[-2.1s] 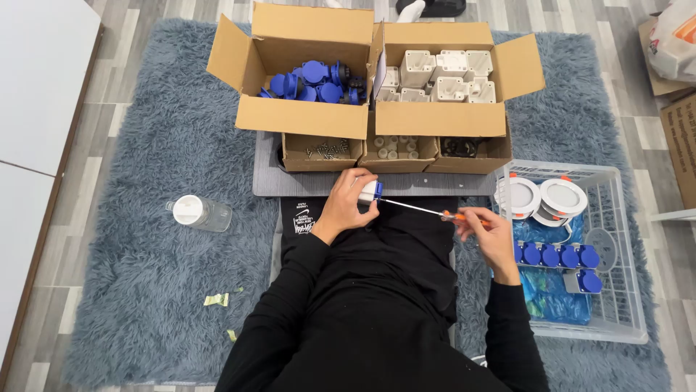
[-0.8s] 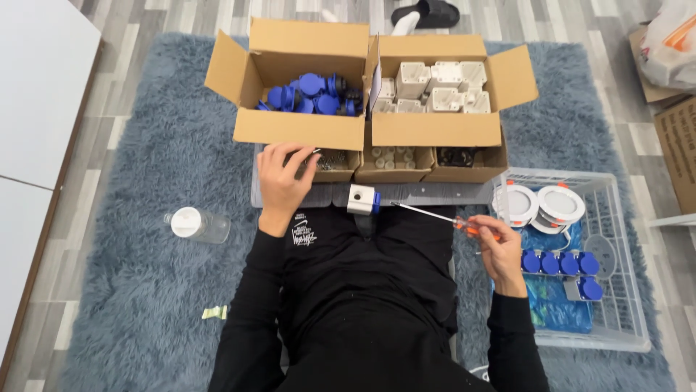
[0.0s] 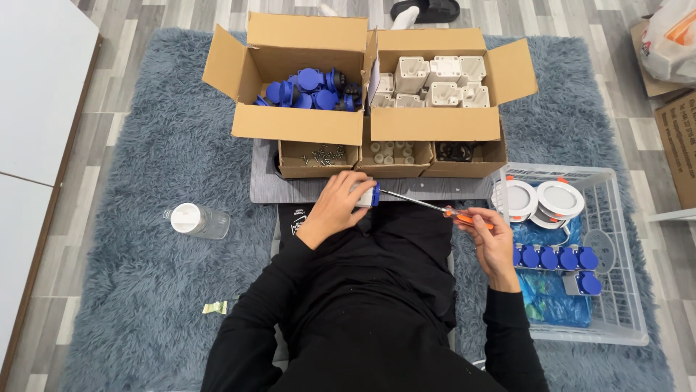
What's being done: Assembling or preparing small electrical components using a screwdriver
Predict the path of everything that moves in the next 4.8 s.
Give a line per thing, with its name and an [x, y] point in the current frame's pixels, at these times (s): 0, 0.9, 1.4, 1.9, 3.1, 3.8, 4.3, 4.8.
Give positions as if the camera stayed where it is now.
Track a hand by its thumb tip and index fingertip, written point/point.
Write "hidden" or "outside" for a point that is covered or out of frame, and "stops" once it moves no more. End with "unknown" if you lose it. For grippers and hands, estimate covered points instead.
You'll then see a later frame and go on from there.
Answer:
left hand: [365, 207]/[374, 182] [375, 203]/[374, 195] stops
right hand: [478, 215]/[471, 207] [477, 216]/[470, 210] [475, 216]/[469, 210] [472, 215]/[465, 210] [457, 223]/[458, 212] [464, 214]/[451, 213] stops

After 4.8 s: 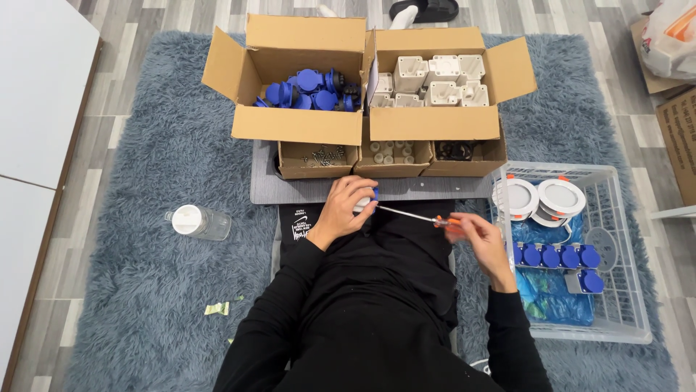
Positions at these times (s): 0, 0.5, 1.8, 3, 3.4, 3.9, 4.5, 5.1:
orange-handled screwdriver: [432, 220] [432, 220] [433, 221] [439, 217] [444, 217] [446, 214] [440, 209] [438, 214]
left hand: [377, 202]/[374, 197] [374, 207]/[374, 198] [373, 208]/[375, 197] [378, 201]/[382, 194] [365, 189]/[367, 186] [344, 175]/[343, 172] [372, 208]/[375, 178] [376, 207]/[375, 194]
right hand: [463, 219]/[452, 214] [455, 229]/[452, 218] [464, 221]/[458, 215] [468, 230]/[467, 222] [473, 228]/[471, 222] [476, 228]/[475, 219] [488, 216]/[479, 208] [486, 216]/[475, 210]

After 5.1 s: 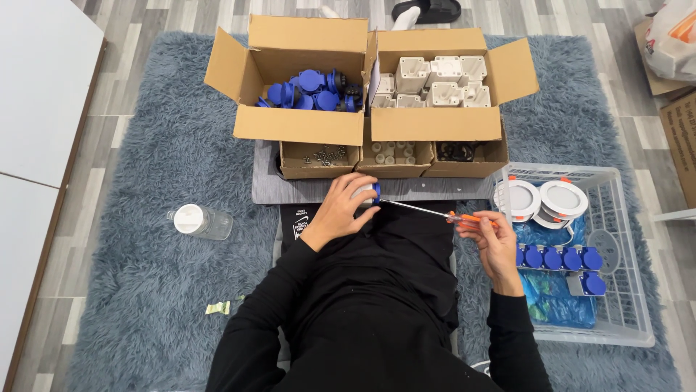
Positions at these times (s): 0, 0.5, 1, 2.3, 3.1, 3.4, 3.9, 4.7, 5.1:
right hand: [488, 217]/[478, 210] [483, 216]/[474, 210] [474, 219]/[469, 212] [468, 217]/[457, 213] [460, 221]/[459, 211] [464, 220]/[457, 213] [464, 219]/[457, 211] [467, 218]/[459, 213] [473, 224]/[468, 219]

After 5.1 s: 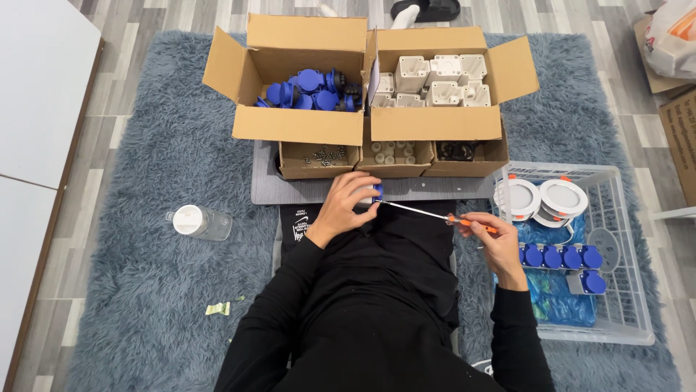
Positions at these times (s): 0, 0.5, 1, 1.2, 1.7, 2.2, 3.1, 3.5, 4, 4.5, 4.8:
left hand: [377, 202]/[379, 194] [363, 184]/[368, 181] [335, 159]/[333, 157] [367, 196]/[368, 179] [374, 207]/[378, 179] [378, 208]/[376, 199] [376, 206]/[377, 198] stops
right hand: [472, 222]/[467, 216] [478, 222]/[470, 217] [481, 221]/[473, 214] [484, 221]/[474, 211] [487, 217]/[478, 207] [485, 215]/[476, 210] [478, 215]/[469, 211] [474, 216]/[466, 211] [458, 222]/[456, 214] [460, 217]/[459, 203] [462, 216]/[453, 208]

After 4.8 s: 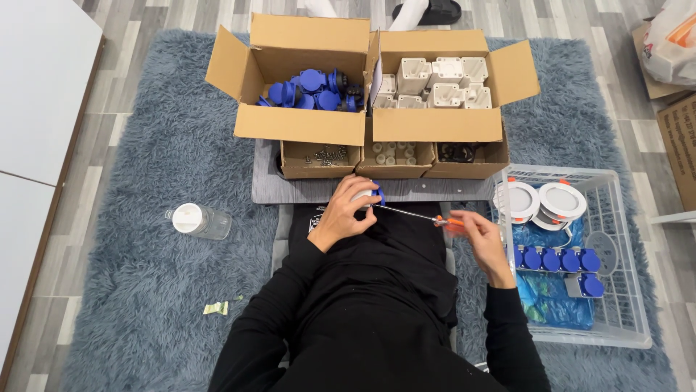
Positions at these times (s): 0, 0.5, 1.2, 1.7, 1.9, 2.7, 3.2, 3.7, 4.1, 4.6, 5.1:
orange-handled screwdriver: [433, 219] [432, 216] [435, 217] [440, 219] [438, 224] [384, 250] [386, 255] stops
blue socket insert: [378, 197] [378, 196] [377, 196] [377, 188] [380, 192] [380, 192] [375, 191] [374, 197] [372, 195] [374, 196] [388, 225]
white socket housing: [364, 196] [364, 196] [363, 196] [362, 187] [366, 192] [366, 192] [367, 192] [377, 187] stops
left hand: [372, 206]/[381, 198] [370, 207]/[379, 199] [374, 205]/[377, 199] [380, 203]/[385, 201] [366, 194]/[370, 191] [357, 179]/[355, 175] [365, 208]/[383, 195] [370, 212]/[386, 192] [370, 210]/[384, 191] [376, 211]/[387, 191] [393, 242]/[402, 221]
right hand: [462, 217]/[453, 210] [460, 218]/[451, 213] [460, 225]/[461, 219] [469, 228]/[469, 221] [468, 230]/[467, 223] [406, 258]/[401, 242] [409, 267]/[399, 255] [406, 264]/[400, 255] [403, 265]/[397, 255] [406, 258]/[401, 245] [406, 217]/[400, 203]

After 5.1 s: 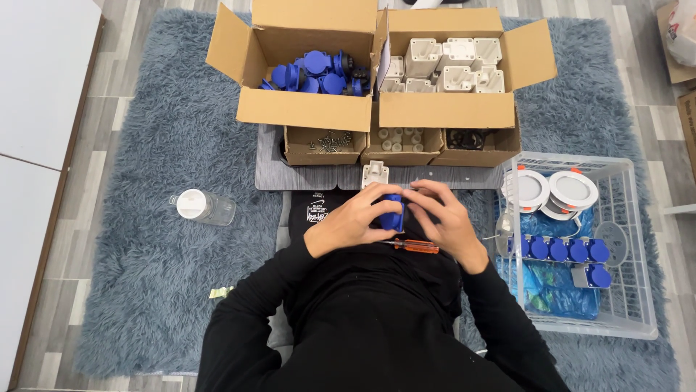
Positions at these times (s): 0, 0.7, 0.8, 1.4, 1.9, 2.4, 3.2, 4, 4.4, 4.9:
orange-handled screwdriver: [391, 243] [391, 243] [391, 243] [391, 243] [387, 243] [424, 223] [414, 227] [410, 230] stops
blue socket insert: [391, 212] [387, 201] [378, 191] [351, 188] [357, 193] [342, 197] stops
black rubber gasket: [405, 209] [416, 201] [434, 176] [480, 144] hidden hidden hidden hidden hidden hidden
left hand: [396, 230]/[406, 209] [394, 215]/[400, 198] [389, 209]/[388, 190] [338, 186]/[350, 169] [351, 194]/[363, 172] [345, 190]/[350, 186] [358, 194]/[359, 195] [359, 196]/[356, 201] [359, 195]/[356, 204] [355, 191]/[353, 200]
right hand: [410, 204]/[404, 190] [436, 188]/[427, 186] [461, 178]/[452, 174] [477, 162]/[475, 150] [406, 254]/[406, 244] [440, 241]/[439, 228] [428, 241]/[426, 231] [423, 244]/[422, 233] stops

